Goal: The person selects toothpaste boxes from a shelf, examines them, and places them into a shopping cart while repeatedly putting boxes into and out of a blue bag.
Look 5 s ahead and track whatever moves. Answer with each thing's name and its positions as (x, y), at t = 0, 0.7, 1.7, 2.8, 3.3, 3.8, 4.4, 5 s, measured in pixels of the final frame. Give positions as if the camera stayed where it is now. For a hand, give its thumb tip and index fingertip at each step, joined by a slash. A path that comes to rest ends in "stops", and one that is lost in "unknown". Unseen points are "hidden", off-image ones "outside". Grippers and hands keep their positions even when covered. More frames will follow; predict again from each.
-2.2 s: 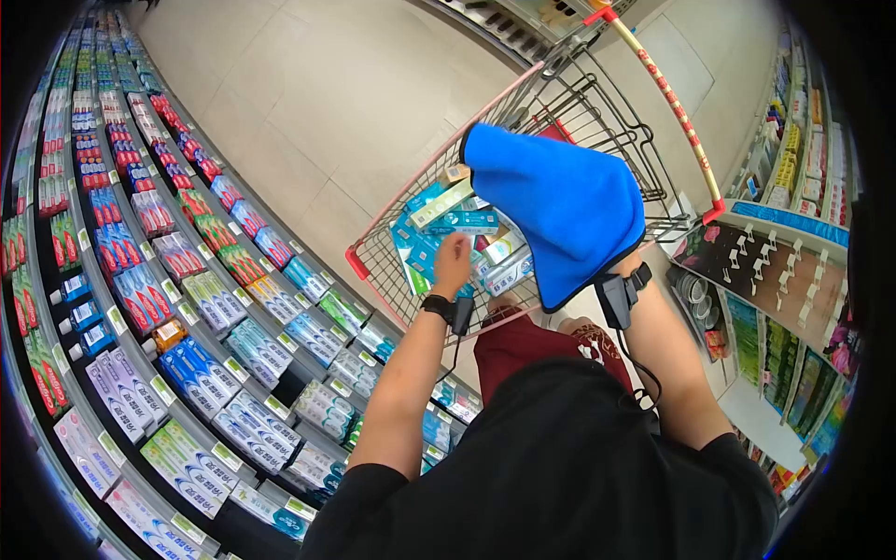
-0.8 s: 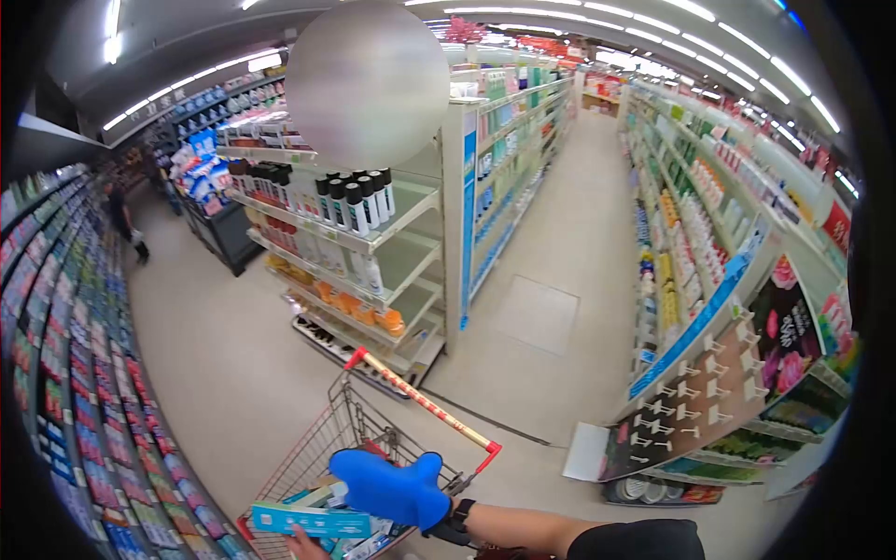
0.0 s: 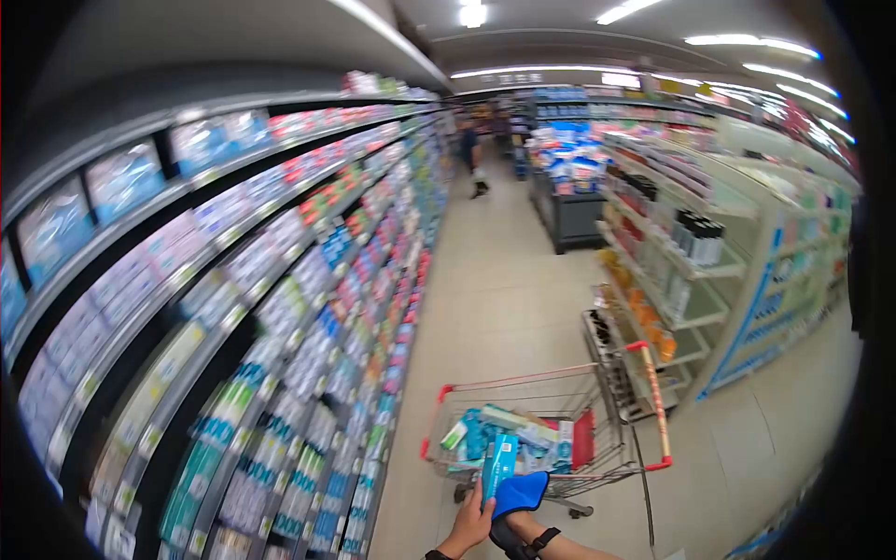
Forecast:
green, white and teal toothpaste box: (498, 466) (382, 539) (360, 469) (210, 400) stops
left hand: (494, 501)/(478, 480) outside/(381, 552) (357, 495)/(341, 484) (200, 421)/(190, 414) (207, 426)/(195, 414) (205, 423)/(192, 420) (208, 434)/(191, 422) (383, 466)/(385, 452)
right hand: (509, 486)/(484, 496) (374, 496)/(365, 496) (371, 455)/(368, 454) (370, 422)/(351, 429) (362, 432)/(348, 435) (337, 432)/(321, 437) (343, 435)/(331, 440) (440, 406)/(425, 411)

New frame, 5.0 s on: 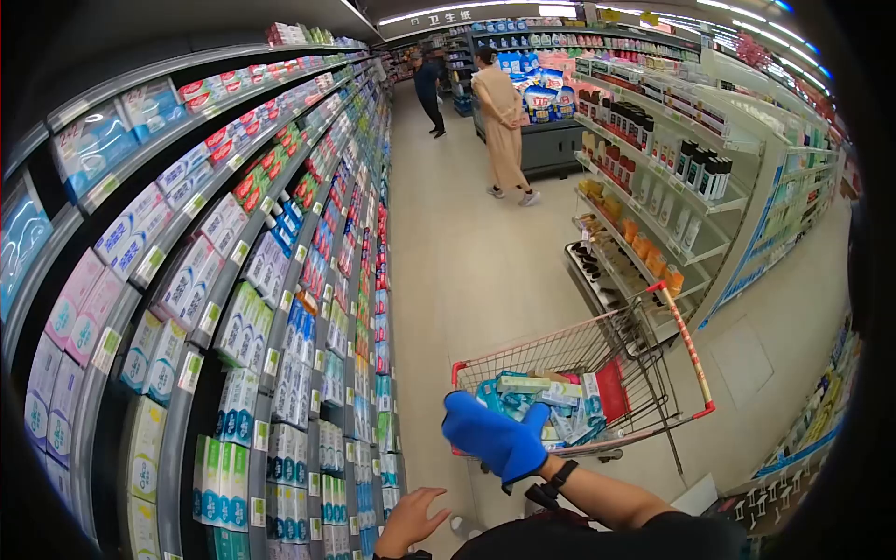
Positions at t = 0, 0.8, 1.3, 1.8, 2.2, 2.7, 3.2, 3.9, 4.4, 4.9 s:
pale yellow-green toothpaste box: (524, 382) (524, 382) (526, 381) (535, 375) (599, 321) (619, 352) (563, 516) hidden outside outside
left hand: (450, 511)/(444, 492) (511, 422)/(508, 416) (513, 383)/(499, 384) (520, 397)/(520, 402) (582, 365)/(573, 351) (603, 391)/(578, 377) (530, 497)/(516, 490) unknown
right hand: (495, 420)/(475, 428) (650, 412)/(632, 407) (626, 389)/(610, 388) (610, 349)/(596, 350) (596, 335)/(585, 340) (625, 305)/(623, 310) (543, 500)/(531, 498) outside outside outside/(384, 545)

